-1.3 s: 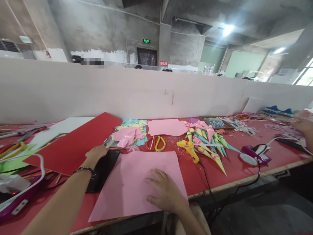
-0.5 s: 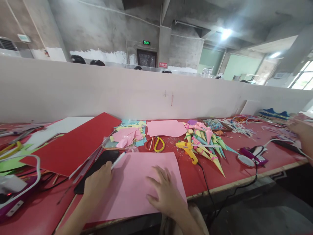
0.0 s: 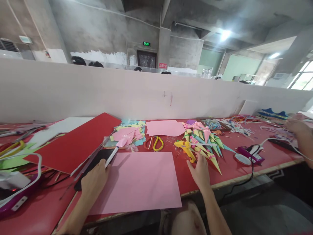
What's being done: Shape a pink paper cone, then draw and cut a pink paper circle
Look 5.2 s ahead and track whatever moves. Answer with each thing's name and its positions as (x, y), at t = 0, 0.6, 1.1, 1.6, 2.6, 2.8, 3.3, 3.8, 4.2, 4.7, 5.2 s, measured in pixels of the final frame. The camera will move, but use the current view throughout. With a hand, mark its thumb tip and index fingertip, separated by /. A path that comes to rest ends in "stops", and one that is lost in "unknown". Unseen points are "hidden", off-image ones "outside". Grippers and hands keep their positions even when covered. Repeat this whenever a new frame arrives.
white marker with blue end: (111, 157) (140, 199) (144, 198) (141, 201) (142, 180) (155, 196) (169, 210) (172, 225) (178, 216) (171, 190) (242, 184)
left hand: (107, 166)/(106, 169) (128, 204)/(140, 193) (128, 206)/(142, 193) (125, 209)/(139, 194) (137, 194)/(138, 199) (149, 206)/(150, 208) (155, 224)/(151, 228) outside (161, 232)/outside (160, 206)/(153, 211) unknown
right hand: (190, 160)/(194, 153) (193, 157)/(193, 153) (178, 170)/(173, 168) (152, 151)/(154, 147) (155, 191)/(151, 171) (145, 208)/(146, 195) (152, 220)/(145, 225) (157, 234)/outside (160, 216)/(159, 217) (170, 171)/(168, 192) (263, 170)/(246, 186)

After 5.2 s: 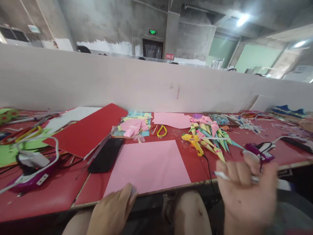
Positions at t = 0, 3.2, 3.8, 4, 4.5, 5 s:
white marker with blue end: (254, 180) (149, 157) (148, 156) (149, 154) (147, 158) (148, 157)
right hand: (280, 167)/(259, 181) (146, 153)/(144, 159) (145, 150)/(144, 156) (147, 149)/(147, 154) (149, 148)/(147, 157) (146, 153)/(149, 155)

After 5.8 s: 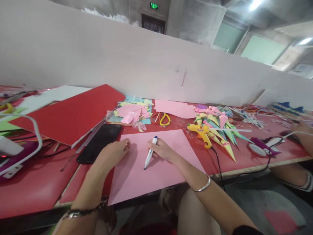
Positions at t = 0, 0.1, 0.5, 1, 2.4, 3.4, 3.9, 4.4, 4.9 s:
white marker with blue end: (151, 152) (152, 152) (150, 143) (149, 142) (153, 156) (155, 159) (157, 159) (149, 153) (150, 151)
left hand: (128, 146)/(129, 148) (128, 146)/(129, 148) (128, 151)/(128, 151) (121, 149)/(124, 142) (118, 151)/(130, 144) (118, 151)/(130, 144) (119, 151)/(128, 143) stops
right hand: (147, 143)/(152, 154) (147, 143)/(151, 153) (147, 142)/(145, 145) (148, 141)/(147, 142) (150, 152)/(147, 162) (147, 150)/(150, 165) (146, 152)/(151, 166) (145, 150)/(142, 157) (146, 149)/(141, 155)

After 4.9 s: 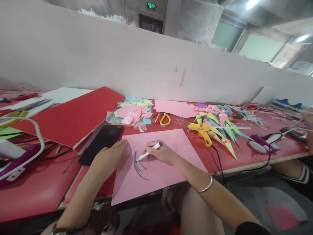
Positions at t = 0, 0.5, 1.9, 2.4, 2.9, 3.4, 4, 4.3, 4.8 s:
large pink paper sheet: (156, 164) (156, 164) (156, 161) (150, 166) (143, 146) (154, 147) stops
white marker with blue end: (149, 151) (150, 148) (185, 175) (189, 174) (190, 172) (193, 158) (150, 143) (147, 140) (148, 142)
left hand: (117, 152)/(126, 143) (117, 152)/(126, 145) (127, 139)/(129, 138) (122, 145)/(117, 151) (108, 150)/(110, 146) (124, 156)/(123, 158) (125, 148)/(123, 153) (125, 149)/(123, 154) (125, 150)/(126, 148)
right hand: (146, 150)/(141, 155) (147, 146)/(139, 147) (181, 176)/(174, 171) (184, 175)/(177, 171) (184, 172)/(180, 167) (188, 155)/(184, 154) (149, 139)/(151, 143) (146, 137)/(147, 141) (146, 138)/(146, 143)

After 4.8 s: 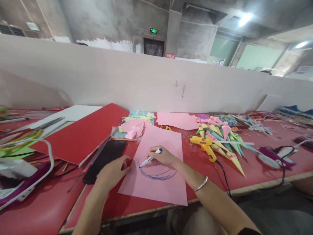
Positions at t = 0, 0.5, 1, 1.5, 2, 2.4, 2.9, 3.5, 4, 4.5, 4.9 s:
large pink paper sheet: (158, 164) (158, 164) (160, 172) (159, 184) (159, 184) (159, 184) (160, 180) (165, 191) (165, 188) stops
white marker with blue end: (151, 158) (161, 142) (161, 163) (164, 161) (153, 167) (162, 150) (178, 164) (176, 157) (158, 169) (149, 162) (154, 167)
left hand: (129, 167)/(130, 164) (128, 167)/(131, 161) (130, 163)/(132, 162) (130, 168)/(135, 161) (129, 171)/(137, 164) (128, 171)/(137, 164) (126, 173)/(137, 165) (133, 174)/(135, 162) (128, 179)/(134, 165) (130, 185)/(134, 163) (130, 184)/(134, 165)
right hand: (149, 153)/(149, 159) (159, 140)/(156, 140) (160, 170)/(154, 164) (161, 168)/(155, 161) (151, 166)/(150, 169) (159, 148)/(159, 151) (175, 172)/(169, 165) (172, 160)/(171, 161) (155, 168)/(155, 172) (146, 161)/(148, 163) (153, 161)/(154, 167)

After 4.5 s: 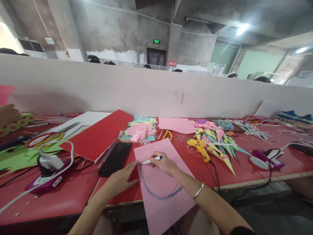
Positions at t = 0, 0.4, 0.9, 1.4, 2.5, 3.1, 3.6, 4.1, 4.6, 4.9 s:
large pink paper sheet: (164, 181) (164, 181) (164, 181) (164, 181) (164, 181) (164, 181) (164, 181) (164, 181) (164, 181) (157, 161)
white marker with blue end: (152, 160) (156, 164) (154, 166) (157, 174) (164, 176) (155, 165) (154, 166) (153, 163) (171, 151) (178, 167)
left hand: (136, 179)/(139, 161) (136, 178)/(139, 163) (139, 179)/(139, 163) (139, 179)/(138, 163) (139, 178)/(139, 162) (139, 178)/(139, 162) (140, 178)/(139, 163) (140, 178)/(139, 162) (140, 177)/(140, 163) (136, 181)/(137, 175)
right hand: (149, 159)/(150, 161) (155, 159)/(155, 164) (153, 162)/(153, 167) (153, 167)/(157, 176) (156, 167)/(160, 179) (155, 160)/(151, 167) (153, 163)/(149, 166) (152, 162)/(148, 163) (168, 152)/(164, 149) (175, 170)/(170, 167)

